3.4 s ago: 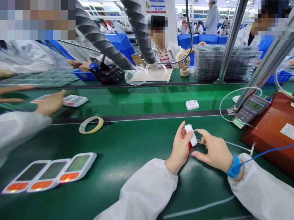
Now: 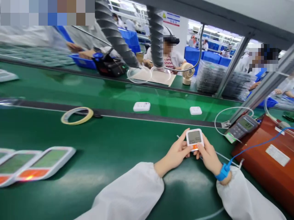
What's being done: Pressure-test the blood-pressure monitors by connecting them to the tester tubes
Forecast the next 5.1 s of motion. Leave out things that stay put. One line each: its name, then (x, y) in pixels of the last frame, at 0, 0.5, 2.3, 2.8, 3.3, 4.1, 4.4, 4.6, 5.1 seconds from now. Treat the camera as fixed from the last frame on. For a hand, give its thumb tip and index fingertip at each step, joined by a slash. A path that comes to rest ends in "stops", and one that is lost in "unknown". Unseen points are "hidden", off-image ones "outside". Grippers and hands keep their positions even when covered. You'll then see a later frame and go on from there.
white and orange blood-pressure monitor: (195, 139) (194, 138) (202, 129) stops
white and orange blood-pressure monitor: (47, 163) (47, 163) (47, 163) (47, 163) (47, 163) (47, 163) (47, 163) (47, 163) (141, 148)
white and orange blood-pressure monitor: outside outside outside outside (95, 144) (102, 142) stops
translucent tester tube: (225, 158) (224, 156) (218, 155) stops
translucent tester tube: hidden hidden (180, 149) (182, 153) (182, 155) (182, 155) (182, 153) (188, 142) (196, 138)
right hand: (198, 142)/(196, 132) (197, 142)/(196, 131) (189, 150)/(189, 150) (191, 153)/(190, 155) (191, 154)/(190, 155) (190, 154)/(190, 156) (190, 153)/(191, 154) (196, 148)/(192, 140) (201, 141)/(199, 139)

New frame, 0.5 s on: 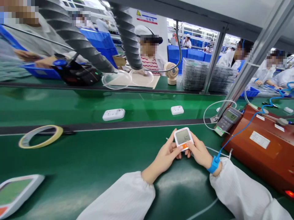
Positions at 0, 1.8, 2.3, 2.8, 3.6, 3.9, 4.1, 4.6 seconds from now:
white and orange blood-pressure monitor: (183, 138) (192, 128) stops
white and orange blood-pressure monitor: (16, 193) (16, 193) (16, 193) (16, 193) (16, 193) (16, 193) (16, 193) (125, 159)
white and orange blood-pressure monitor: outside outside outside (68, 165) (77, 162) stops
translucent tester tube: hidden (170, 152) (174, 156) (174, 157) (174, 158) (173, 155) (178, 143) (185, 138)
right hand: (187, 142)/(185, 130) (181, 151)/(181, 151) (183, 154)/(182, 155) (182, 154)/(182, 156) (182, 155)/(182, 157) (181, 154)/(182, 155) (186, 147)/(182, 140) (190, 140)/(189, 138)

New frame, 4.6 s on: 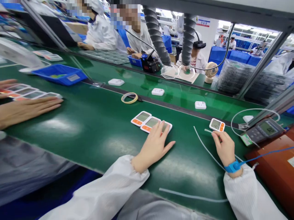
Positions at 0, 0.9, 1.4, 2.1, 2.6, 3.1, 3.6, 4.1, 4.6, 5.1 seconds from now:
white and orange blood-pressure monitor: (164, 128) (204, 137) (204, 138) (204, 139) (204, 139) (204, 139) (204, 140) (209, 134) stops
translucent tester tube: (209, 131) (210, 139) (210, 141) (210, 141) (210, 142) (210, 141) (210, 142) hidden hidden hidden
left hand: (172, 143)/(170, 130) (203, 129)/(209, 127) (205, 131)/(211, 128) (205, 131)/(211, 128) (205, 132)/(212, 129) (204, 132)/(210, 129) (206, 134)/(210, 130) (210, 136)/(210, 127) (213, 142)/(209, 125) (212, 142)/(209, 127)
right hand: (213, 134)/(212, 133) (210, 139)/(209, 140) (209, 140)/(208, 142) (208, 141)/(207, 143) (209, 141)/(207, 143) (208, 140)/(207, 143) (208, 141)/(206, 143) (209, 142)/(213, 128) (215, 139)/(213, 130) (214, 140)/(213, 129)

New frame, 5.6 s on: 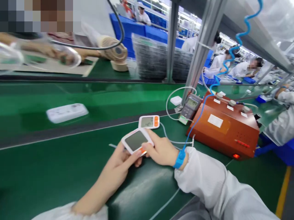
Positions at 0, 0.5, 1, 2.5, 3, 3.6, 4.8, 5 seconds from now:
white and orange blood-pressure monitor: (137, 142) (139, 140) (138, 141) (162, 134) (169, 134) stops
white and orange blood-pressure monitor: outside outside outside outside (72, 174) (127, 155) (131, 161) (131, 162)
translucent tester tube: (113, 146) (113, 146) (113, 146) (113, 146) (119, 168) (127, 161) (134, 159) (133, 160)
left hand: (144, 148)/(140, 138) (149, 147)/(143, 140) (150, 147)/(141, 141) (27, 185)/outside (74, 182)/(73, 166) (122, 148)/(128, 140) (117, 156)/(134, 142) (117, 156)/(136, 142)
right hand: (142, 145)/(140, 128) (139, 146)/(143, 128) (140, 146)/(142, 127) (166, 132)/(167, 127) (132, 169)/(133, 168) (127, 168)/(122, 157) (132, 159)/(134, 164) (133, 159)/(133, 165)

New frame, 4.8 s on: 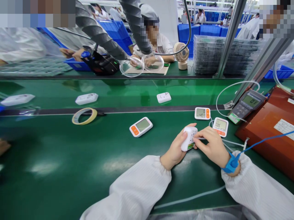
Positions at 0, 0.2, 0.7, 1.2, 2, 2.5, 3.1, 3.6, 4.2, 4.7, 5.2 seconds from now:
white and orange blood-pressure monitor: (189, 139) (189, 139) (190, 139) (190, 139) (194, 130) (194, 130) (194, 130) (194, 131) (194, 130) (194, 130) (192, 133)
translucent tester tube: (198, 138) (198, 138) (198, 139) (198, 138) hidden hidden hidden hidden hidden (206, 122) (205, 123)
left hand: (188, 132)/(194, 125) (188, 132)/(195, 125) (190, 134)/(193, 124) (187, 131)/(193, 124) (195, 138)/(191, 120) (195, 139)/(192, 121) (195, 138)/(192, 121) (196, 138)/(193, 121) (196, 138)/(192, 121) (196, 138)/(192, 121) (189, 133)/(190, 123)
right hand: (195, 138)/(195, 142) (195, 138)/(195, 142) (195, 138)/(194, 142) (195, 138)/(194, 143) (197, 135)/(197, 121) (197, 136)/(198, 121) (197, 136)/(197, 121) (197, 135)/(198, 121) (197, 136)/(197, 121) stops

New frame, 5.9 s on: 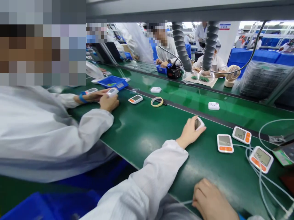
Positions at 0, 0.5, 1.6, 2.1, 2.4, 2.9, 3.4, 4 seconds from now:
white and orange blood-pressure monitor: (198, 124) (221, 152) (222, 153) (223, 154) (223, 154) (222, 152) (224, 154) (228, 147)
translucent tester tube: (186, 202) (238, 200) (233, 197) (233, 199) (233, 199) (230, 201) (231, 198) (237, 189)
left hand: (204, 128)/(197, 117) (220, 144)/(228, 142) (223, 148)/(231, 145) (225, 149)/(234, 148) (223, 150)/(232, 146) (227, 156)/(232, 147) (227, 155)/(233, 145) (230, 158)/(224, 133)
right hand: (193, 204)/(193, 203) (229, 159)/(226, 156) (228, 160)/(227, 162) (228, 162)/(226, 164) (228, 161)/(226, 163) (228, 165)/(226, 165) (229, 161)/(228, 164) (233, 155)/(232, 144)

